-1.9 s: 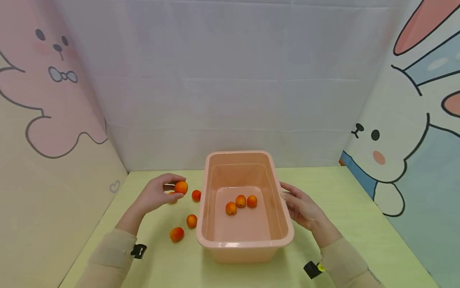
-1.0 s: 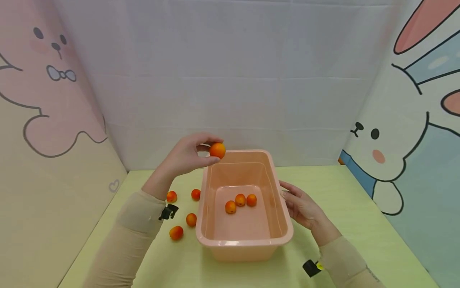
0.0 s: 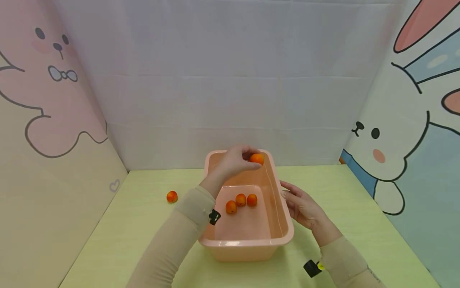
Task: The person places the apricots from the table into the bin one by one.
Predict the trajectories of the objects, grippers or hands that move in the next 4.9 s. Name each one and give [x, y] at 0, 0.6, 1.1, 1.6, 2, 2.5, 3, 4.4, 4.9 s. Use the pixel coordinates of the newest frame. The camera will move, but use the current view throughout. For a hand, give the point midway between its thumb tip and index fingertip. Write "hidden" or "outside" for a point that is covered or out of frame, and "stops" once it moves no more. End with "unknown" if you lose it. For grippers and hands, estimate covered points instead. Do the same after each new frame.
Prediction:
orange apricot: [257, 159] [261, 180] [262, 188] [257, 201] stops
left hand: [259, 161] [263, 182] [264, 186] [265, 168] [256, 150] [216, 138] [197, 161] [181, 225] [178, 231]

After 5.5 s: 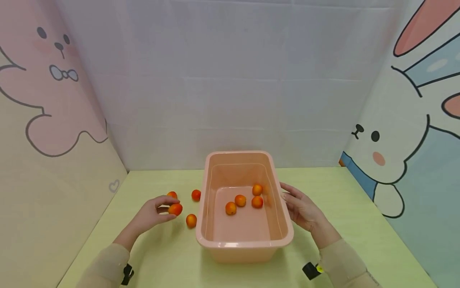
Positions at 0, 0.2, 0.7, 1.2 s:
red-orange apricot: [175, 210] [175, 196] [184, 155] [206, 128]
left hand: [177, 210] [177, 196] [184, 156] [206, 128]

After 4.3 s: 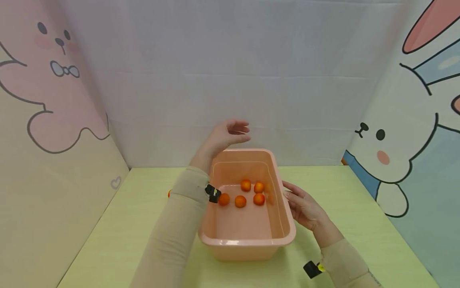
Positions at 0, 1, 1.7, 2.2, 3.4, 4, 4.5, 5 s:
orange apricot: [170, 194] [170, 194] [170, 194] [170, 194] [173, 196] [176, 176] [188, 157] [203, 139]
left hand: [248, 132] [202, 145] [180, 173] [175, 185] [175, 195] [179, 175] [191, 157] [206, 139]

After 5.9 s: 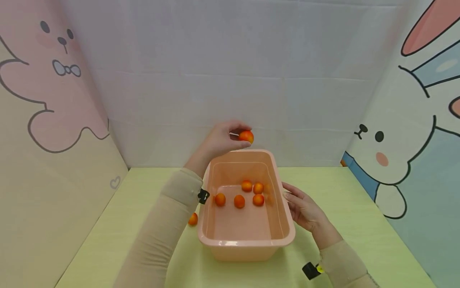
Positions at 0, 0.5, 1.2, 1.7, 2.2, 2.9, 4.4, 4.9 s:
orange apricot: [246, 138] [259, 156] [254, 166] [250, 195] stops
left hand: [249, 138] [262, 157] [258, 166] [255, 161] [249, 137] [212, 142] [195, 215] [192, 215]

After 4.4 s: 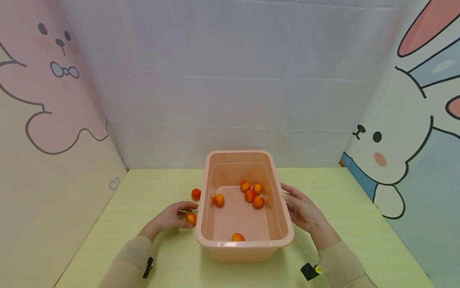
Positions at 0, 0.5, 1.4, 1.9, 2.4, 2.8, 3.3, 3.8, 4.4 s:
yellow-orange apricot: [191, 219] [190, 217] [184, 174] [196, 151] [219, 138] [237, 136] [245, 153] [244, 165] [237, 171]
left hand: [194, 216] [191, 217] [185, 175] [196, 152] [219, 138] [237, 137] [246, 154] [244, 166] [237, 171]

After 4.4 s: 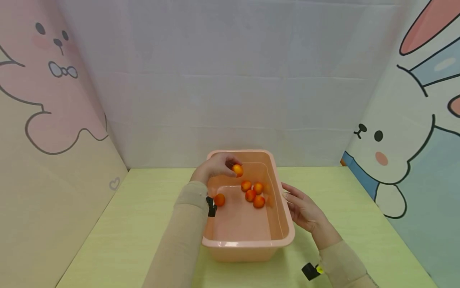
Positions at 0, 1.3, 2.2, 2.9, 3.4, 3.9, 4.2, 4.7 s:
yellow-orange apricot: [237, 170] [242, 200] stops
small reddish apricot: [197, 194] [197, 194] [197, 194] [197, 194] [197, 194] [197, 195] [197, 196] [193, 179]
left hand: [238, 170] [233, 133] [198, 157] [196, 183] [198, 191] [197, 196] [197, 197] [192, 179]

